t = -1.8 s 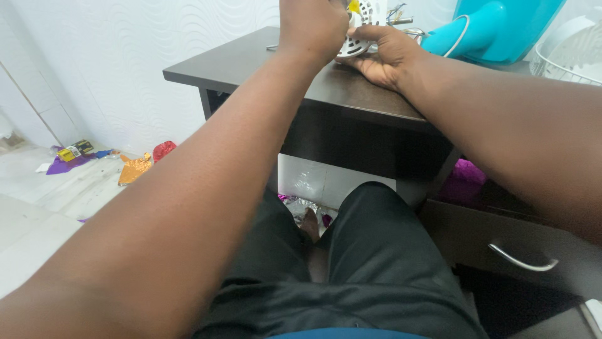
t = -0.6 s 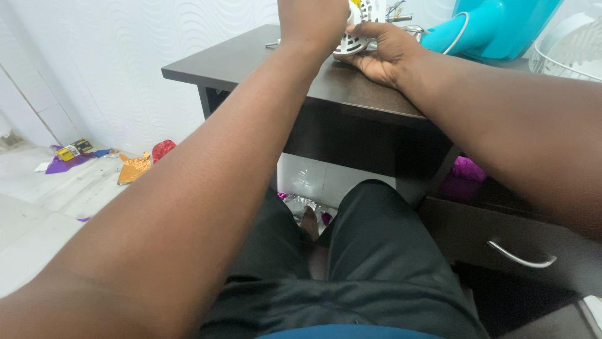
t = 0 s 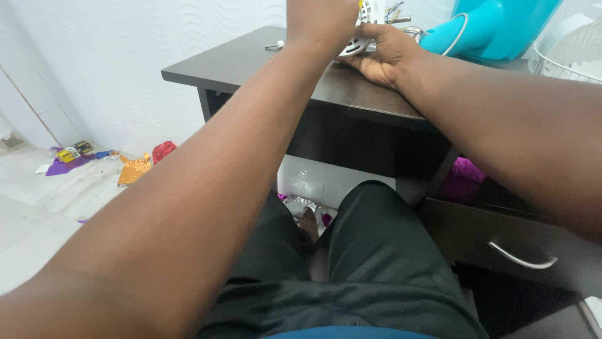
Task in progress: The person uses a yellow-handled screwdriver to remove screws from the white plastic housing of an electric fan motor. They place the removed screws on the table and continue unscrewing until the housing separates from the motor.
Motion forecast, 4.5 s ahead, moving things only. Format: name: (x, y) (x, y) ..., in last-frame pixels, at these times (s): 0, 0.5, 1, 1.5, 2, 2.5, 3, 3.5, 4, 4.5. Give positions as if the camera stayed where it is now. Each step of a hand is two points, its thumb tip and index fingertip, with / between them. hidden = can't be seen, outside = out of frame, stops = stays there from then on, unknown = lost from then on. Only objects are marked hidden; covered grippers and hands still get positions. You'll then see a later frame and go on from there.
white fan motor with slotted housing: (365, 22) (365, 22) (364, 22) (365, 21) (364, 21) (364, 21) (363, 21) (365, 19) (363, 22) (349, 24)

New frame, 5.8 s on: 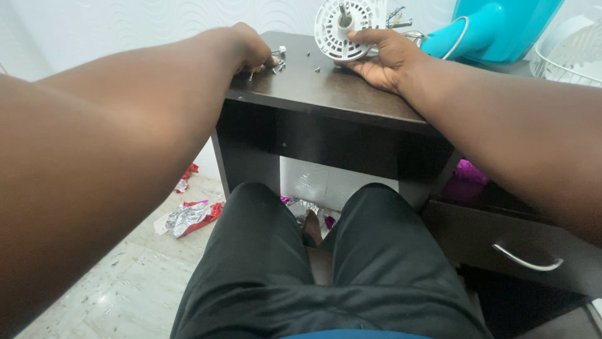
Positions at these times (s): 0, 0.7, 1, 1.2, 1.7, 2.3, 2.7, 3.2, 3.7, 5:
yellow-handled screwdriver: (251, 73) (252, 77) (253, 77) (252, 72) (275, 80) (280, 72) (275, 66) (276, 66) hidden hidden
small metal screw: hidden hidden hidden (279, 53) (307, 27) (311, 19) (309, 15) (313, 14) hidden hidden
left hand: (277, 64)/(256, 61) (283, 62)/(277, 61) (281, 56)/(263, 61) (282, 46)/(270, 54) (324, 40)/(313, 24) (324, 23)/(318, 22) (325, 22)/(318, 18) (322, 17)/(315, 20) (336, 15)/(321, 12) (336, 20)/(326, 15)
right hand: (352, 35)/(350, 26) (353, 35)/(351, 26) (352, 35)/(350, 27) (353, 35)/(351, 26) (356, 28)/(349, 22) (359, 23)/(351, 19) stops

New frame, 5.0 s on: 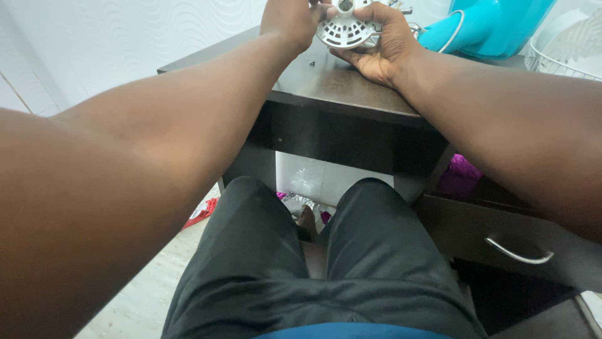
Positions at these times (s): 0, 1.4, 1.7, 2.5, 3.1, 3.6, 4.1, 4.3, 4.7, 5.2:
yellow-handled screwdriver: hidden hidden hidden hidden hidden (287, 28) (272, 8) outside (299, 16) (300, 22)
left hand: (332, 12)/(322, 7) (326, 12)/(327, 7) (330, 12)/(317, 8) (327, 12)/(326, 8) (327, 13)/(325, 2) (286, 1)/outside outside outside (292, 2)/(286, 11) (292, 11)/(285, 16)

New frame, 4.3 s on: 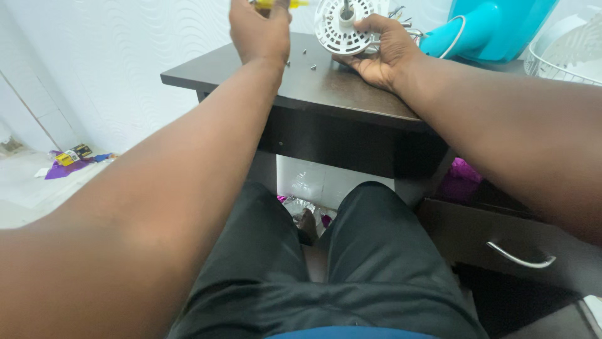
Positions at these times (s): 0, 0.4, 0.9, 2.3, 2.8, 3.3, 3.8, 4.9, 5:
yellow-handled screwdriver: (290, 4) (302, 21) (303, 26) (298, 22) (299, 19) (299, 17) (295, 11) (310, 11) (307, 11)
left hand: outside (295, 8)/(289, 15) (295, 16)/(288, 20) (311, 12)/(300, 17) (316, 18)/(294, 5) (314, 20)/(297, 9) (305, 9)/(291, 3) outside outside

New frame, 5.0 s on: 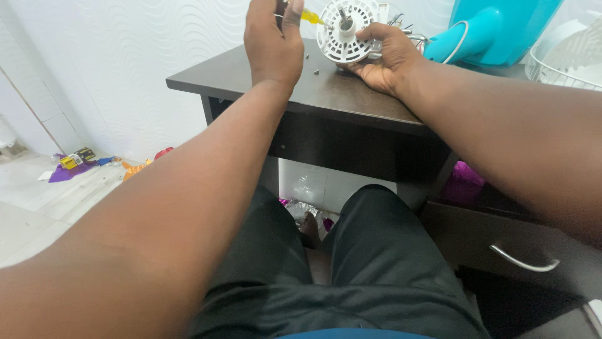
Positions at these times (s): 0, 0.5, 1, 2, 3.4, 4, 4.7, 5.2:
left hand: (295, 3)/(288, 1) outside/(292, 1) (289, 2)/outside (292, 2)/(292, 5) outside/(283, 2) (294, 4)/outside outside/(279, 14) outside/(279, 15)

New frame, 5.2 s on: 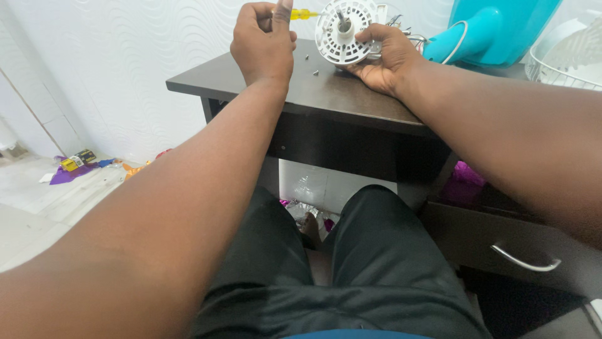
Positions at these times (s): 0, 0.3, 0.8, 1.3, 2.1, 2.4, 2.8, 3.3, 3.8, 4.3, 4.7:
left hand: outside/(279, 16) (292, 1)/(282, 20) (296, 3)/(288, 15) (294, 1)/(284, 17) (298, 2)/(286, 19) (296, 4)/(286, 20) (298, 5)/(290, 13) (296, 11)/outside (291, 12)/(285, 4) (298, 10)/(292, 4) (286, 16)/outside

